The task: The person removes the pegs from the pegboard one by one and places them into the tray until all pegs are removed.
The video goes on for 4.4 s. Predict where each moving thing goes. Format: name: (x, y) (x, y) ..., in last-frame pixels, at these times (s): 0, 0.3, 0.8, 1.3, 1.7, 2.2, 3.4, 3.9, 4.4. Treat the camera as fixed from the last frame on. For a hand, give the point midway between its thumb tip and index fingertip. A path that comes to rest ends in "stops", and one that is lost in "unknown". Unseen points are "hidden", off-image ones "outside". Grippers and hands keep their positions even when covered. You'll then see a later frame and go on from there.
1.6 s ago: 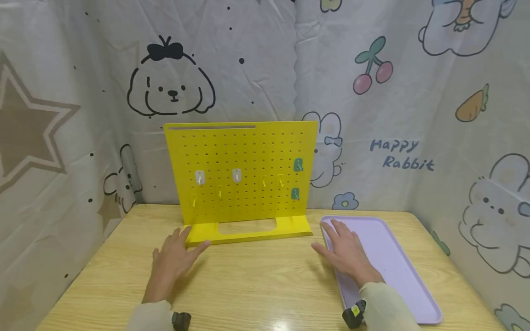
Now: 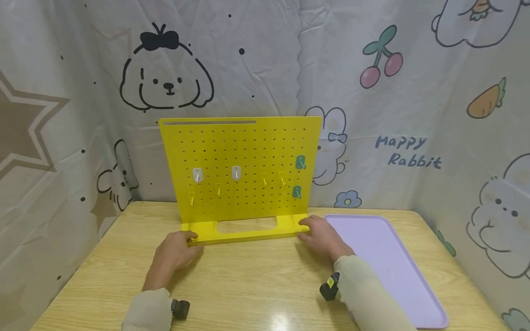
yellow pegboard: (243, 177) (243, 177) (243, 178) (244, 178) (243, 178) (244, 179) (249, 186) (252, 190) (254, 195)
left hand: (201, 240) (201, 240) (202, 241) (201, 242) (203, 242) (202, 243) (202, 251) (202, 255) (203, 261)
right hand: (297, 227) (295, 229) (293, 230) (292, 232) (292, 232) (292, 234) (295, 248) (298, 254) (302, 261)

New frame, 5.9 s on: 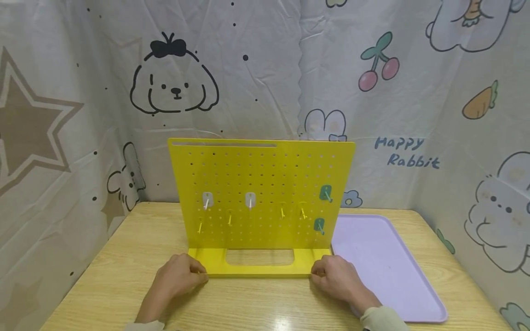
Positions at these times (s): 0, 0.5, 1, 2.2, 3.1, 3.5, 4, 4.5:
green peg hook: (325, 192) (325, 192) (325, 192) (325, 192) (329, 188) (349, 193) (355, 208) (350, 218)
left hand: (208, 273) (195, 249) (187, 224) (191, 218) stops
right hand: (309, 273) (308, 264) (317, 248) (329, 200) (329, 197) (350, 201) (355, 213) (349, 222)

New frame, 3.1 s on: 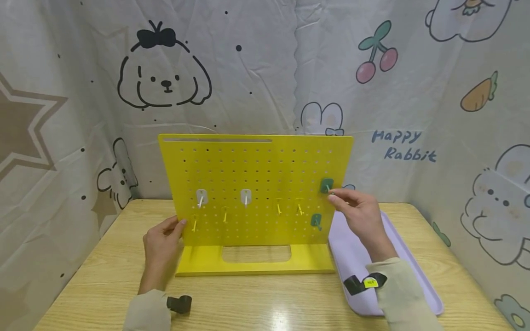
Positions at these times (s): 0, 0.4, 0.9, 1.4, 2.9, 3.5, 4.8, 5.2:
green peg hook: (327, 186) (347, 190) (353, 204) (347, 214) (340, 221) stops
green peg hook: (316, 221) (316, 221) (316, 221) (316, 221) (316, 221) (316, 221) (317, 219) (331, 217)
right hand: (327, 193) (347, 197) (352, 208) (346, 218) (345, 213) (329, 222) (317, 227) (331, 225)

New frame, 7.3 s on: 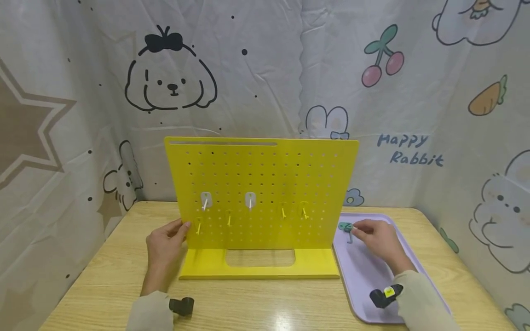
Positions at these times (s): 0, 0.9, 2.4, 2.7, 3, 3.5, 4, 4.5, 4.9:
yellow peg hook: (304, 211) (304, 211) (305, 210) (317, 208) (340, 209) (363, 218) (363, 225) (362, 228) (361, 235)
right hand: (349, 228) (329, 221) (306, 217) (317, 217) (339, 218) (361, 224) (361, 229) (358, 233) (354, 228)

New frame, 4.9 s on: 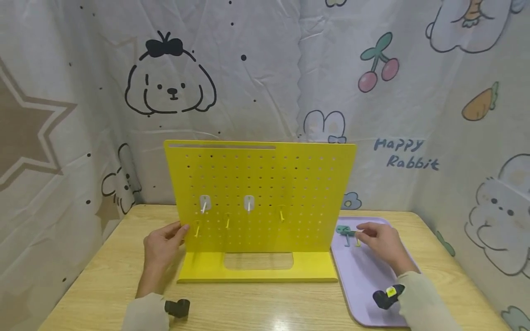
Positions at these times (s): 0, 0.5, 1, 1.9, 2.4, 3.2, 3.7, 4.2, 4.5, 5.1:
yellow peg hook: (282, 214) (282, 214) (282, 214) (282, 214) (282, 214) (281, 213) (288, 213) (322, 218) (344, 217) (359, 225)
right hand: (352, 231) (349, 228) (332, 224) (290, 223) (281, 220) (280, 221) (288, 222) (322, 227) (343, 226) (356, 231)

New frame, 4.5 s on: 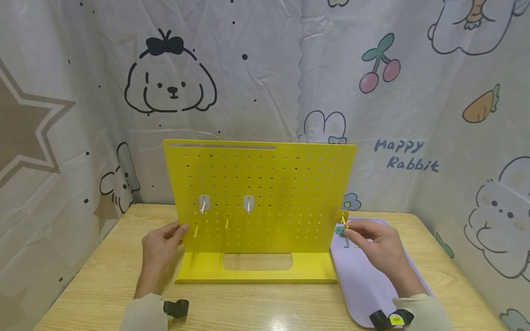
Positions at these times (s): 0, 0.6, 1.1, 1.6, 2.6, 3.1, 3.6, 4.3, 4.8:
yellow peg hook: (344, 218) (359, 226) (357, 235) (351, 239) hidden hidden (350, 239) stops
right hand: (343, 227) (356, 232) (354, 241) (351, 241) (332, 228) (303, 226) (277, 220) (248, 214) (246, 212)

